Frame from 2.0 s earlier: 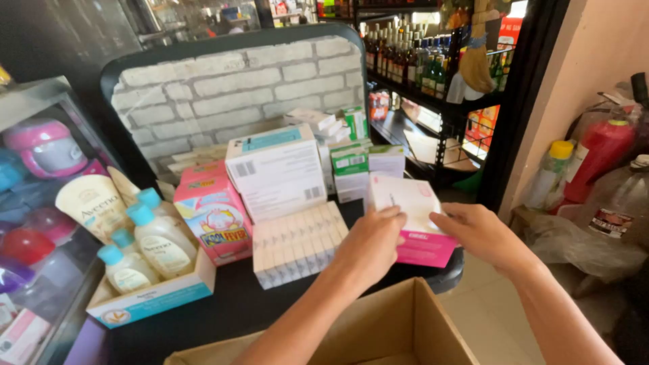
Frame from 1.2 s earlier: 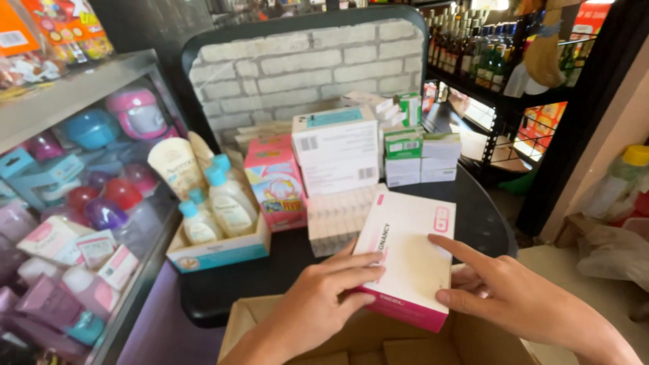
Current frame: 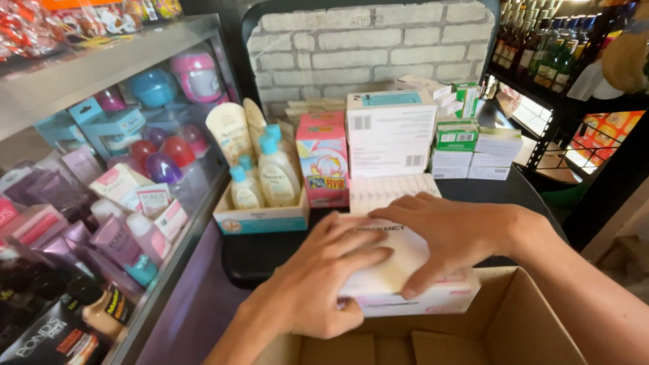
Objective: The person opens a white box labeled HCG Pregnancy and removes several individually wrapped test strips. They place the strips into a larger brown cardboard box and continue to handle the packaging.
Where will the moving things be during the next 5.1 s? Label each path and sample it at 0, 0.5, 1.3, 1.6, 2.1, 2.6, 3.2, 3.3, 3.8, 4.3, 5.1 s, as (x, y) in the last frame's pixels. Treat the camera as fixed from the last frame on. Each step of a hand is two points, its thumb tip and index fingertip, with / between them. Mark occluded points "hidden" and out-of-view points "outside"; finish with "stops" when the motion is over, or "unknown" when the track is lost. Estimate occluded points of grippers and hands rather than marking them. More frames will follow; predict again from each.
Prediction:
white and pink HCG pregnancy test box: (404, 264) (381, 264) (386, 261) (388, 260) (386, 259) (384, 256) stops
left hand: (356, 316)/(389, 257) (363, 300)/(358, 245) (365, 299)/(362, 244) (367, 298)/(363, 243) (369, 295)/(353, 235) (370, 291)/(347, 232) stops
right hand: (414, 298)/(368, 217) (368, 271)/(344, 221) (391, 284)/(365, 223) (382, 279)/(351, 225) (393, 293)/(373, 247) (387, 279)/(372, 260) (388, 281)/(375, 262) (390, 285)/(391, 272) (397, 288)/(383, 267) (390, 282)/(385, 266) (390, 278)/(374, 254)

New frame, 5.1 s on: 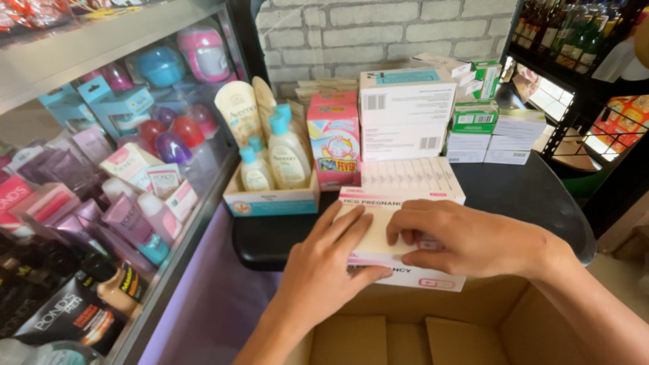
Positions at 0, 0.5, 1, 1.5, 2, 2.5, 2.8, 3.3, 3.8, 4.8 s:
right hand: (409, 264)/(392, 239) (403, 243)/(391, 242) (412, 249)/(397, 245) (407, 257)/(410, 250) (415, 265)/(409, 253) (409, 255)/(407, 248) (404, 260)/(410, 254) (416, 273)/(408, 248) (403, 263)/(415, 246) (413, 270)/(418, 243)

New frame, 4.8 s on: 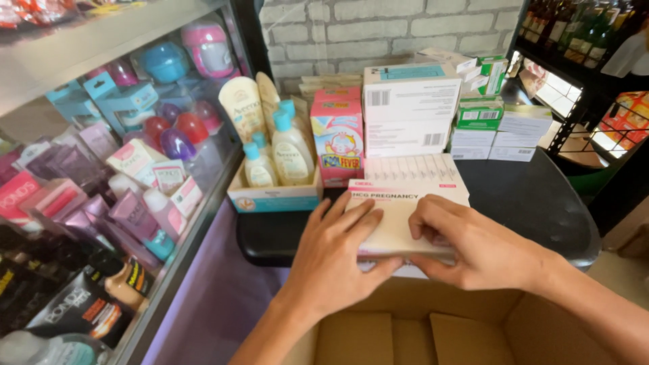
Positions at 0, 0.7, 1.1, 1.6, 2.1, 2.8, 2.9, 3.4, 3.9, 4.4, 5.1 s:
left hand: (398, 263)/(379, 212) (407, 245)/(406, 230) (416, 253)/(396, 228) (416, 237)/(411, 236) (408, 270)/(403, 228) (408, 242)/(402, 229) (414, 247)/(397, 228) (408, 235)/(407, 234) (410, 249)/(404, 232) (404, 252)/(375, 197) (393, 257)/(371, 203)
right hand: (419, 264)/(424, 238) (437, 222)/(425, 192) (445, 217)/(426, 191) (446, 211)/(428, 188) (444, 213)/(429, 190) (438, 213)/(425, 190) (439, 213)/(426, 190) (437, 208)/(427, 189) (425, 214)/(423, 191) (427, 225)/(408, 220) (407, 236)/(410, 229)

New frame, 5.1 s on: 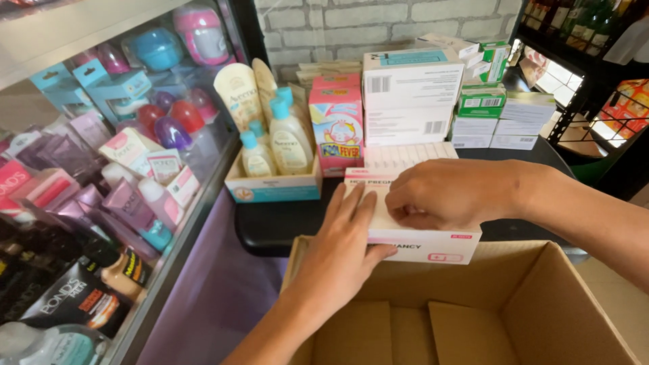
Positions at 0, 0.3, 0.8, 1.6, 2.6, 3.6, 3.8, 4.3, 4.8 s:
right hand: (406, 227)/(409, 219) (413, 234)/(410, 221) (412, 222)/(399, 218) (417, 235)/(409, 222) (412, 241)/(409, 219) (411, 241)/(420, 228) (413, 236)/(406, 211) (417, 226)/(407, 221) (429, 231)/(421, 220)

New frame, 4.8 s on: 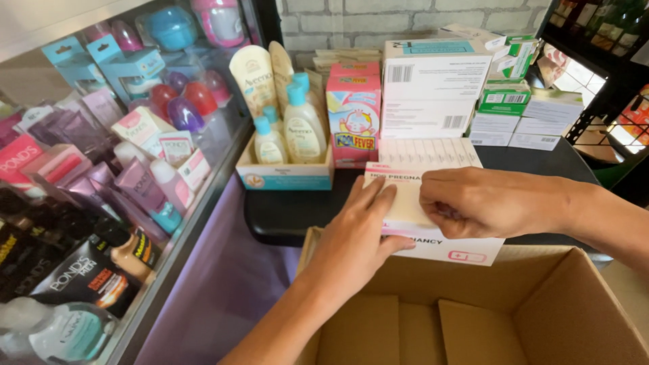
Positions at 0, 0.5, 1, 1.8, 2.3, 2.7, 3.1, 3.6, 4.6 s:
white and pink HCG pregnancy test box: (431, 215) (428, 214) (428, 213) (430, 213) (432, 215) (433, 213) (444, 209) (445, 206) (429, 219)
left hand: (411, 244)/(391, 188) (411, 244)/(392, 187) (411, 245)/(391, 187) (413, 245)/(393, 187) (412, 244)/(395, 189) (413, 242)/(394, 187) (439, 230)/(423, 174) (427, 157)/(425, 132) (335, 202)/(334, 176)
right hand: (449, 226)/(440, 214) (455, 229)/(449, 217) (443, 233)/(430, 219) (447, 230)/(445, 218) (452, 224)/(451, 217) (462, 207)/(462, 207) (459, 194)/(453, 188) (423, 146)/(422, 135) (401, 209)/(393, 182)

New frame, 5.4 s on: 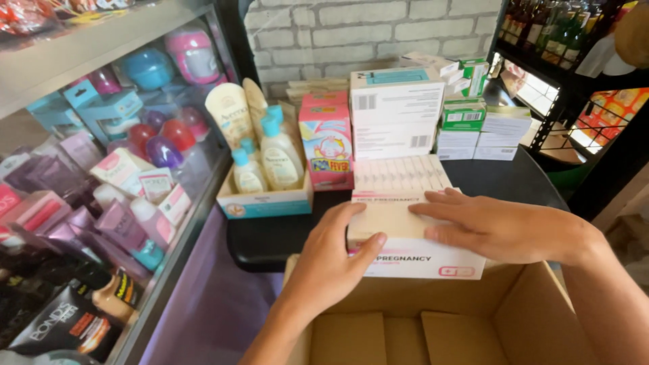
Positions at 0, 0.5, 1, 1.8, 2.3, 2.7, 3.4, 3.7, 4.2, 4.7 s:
white and pink HCG pregnancy test box: (416, 234) (428, 237) (424, 231) (425, 234) (420, 233) (423, 229) (420, 231) (413, 231) (428, 227) (431, 226)
left hand: (379, 236)/(360, 208) (397, 263)/(380, 199) (405, 266)/(382, 195) (408, 242)/(360, 183) (403, 237)/(361, 181) (399, 234)/(364, 183) (389, 218)/(351, 180) (457, 270)/(439, 211) (462, 295)/(459, 264) (428, 188)/(410, 173)
right hand: (436, 239)/(419, 207) (455, 262)/(430, 195) (446, 275)/(404, 213) (466, 242)/(414, 213) (444, 219)/(423, 198) (452, 232)/(448, 207) (450, 204)/(453, 202) (444, 208)/(445, 203) (486, 113)/(494, 149) (494, 101)/(498, 128)

